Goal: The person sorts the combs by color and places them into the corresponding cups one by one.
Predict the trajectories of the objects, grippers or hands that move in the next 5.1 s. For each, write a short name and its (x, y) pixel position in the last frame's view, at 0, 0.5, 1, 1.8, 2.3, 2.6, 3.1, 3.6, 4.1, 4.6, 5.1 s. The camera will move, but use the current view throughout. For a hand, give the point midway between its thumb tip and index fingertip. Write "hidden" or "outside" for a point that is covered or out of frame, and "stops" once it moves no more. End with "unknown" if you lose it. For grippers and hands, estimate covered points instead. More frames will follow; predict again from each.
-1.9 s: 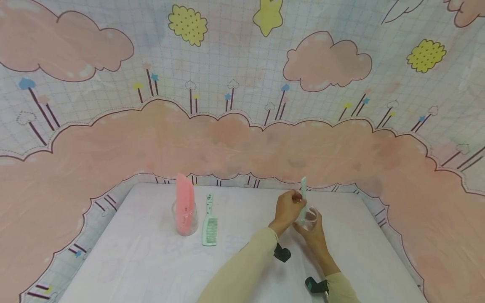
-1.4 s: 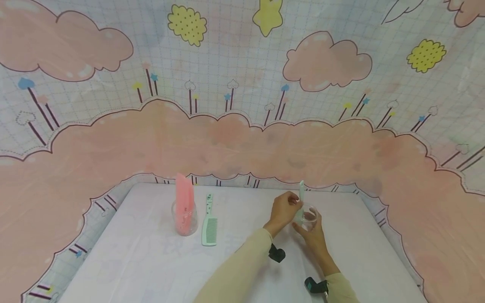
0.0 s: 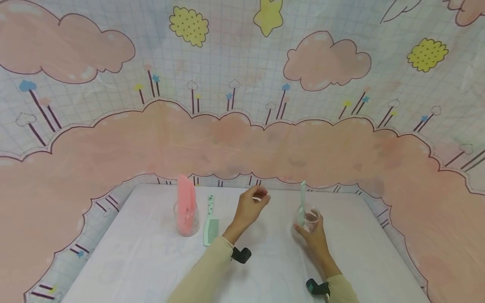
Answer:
mint green patterned comb: (211, 221) (211, 221) (211, 221) (211, 221) (211, 221) (216, 219) (219, 222) (221, 223) (222, 225) (224, 221) (226, 216)
left hand: (263, 195) (246, 198) (234, 200) (220, 204) (215, 202) (216, 204) (215, 209) (214, 211) (220, 214) (221, 208) (222, 204)

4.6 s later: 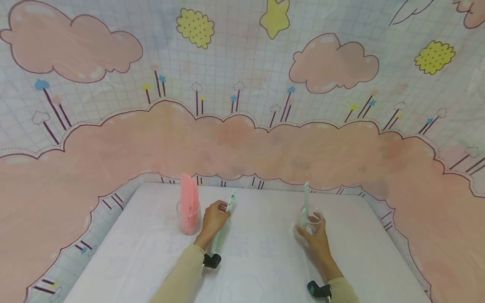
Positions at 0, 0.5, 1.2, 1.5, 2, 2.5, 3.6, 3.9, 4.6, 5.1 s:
mint green patterned comb: (226, 222) (227, 218) (233, 213) (239, 209) (250, 202) (264, 198) (290, 196) (294, 193) (304, 189) (308, 191)
left hand: (224, 209) (225, 205) (228, 202) (233, 199) (244, 193) (259, 189) (282, 187) (285, 185) (295, 181) (301, 183)

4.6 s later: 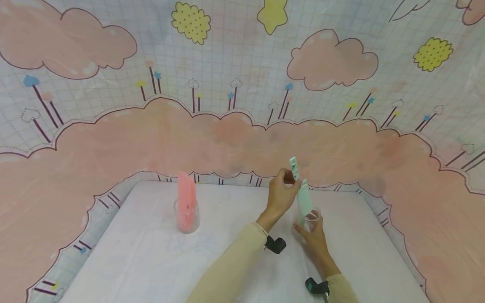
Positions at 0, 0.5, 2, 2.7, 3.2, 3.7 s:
mint green patterned comb: (301, 187) (305, 188) (304, 204) (303, 207) stops
left hand: (293, 179) (298, 180) (296, 196) (295, 202) (282, 200) (273, 199)

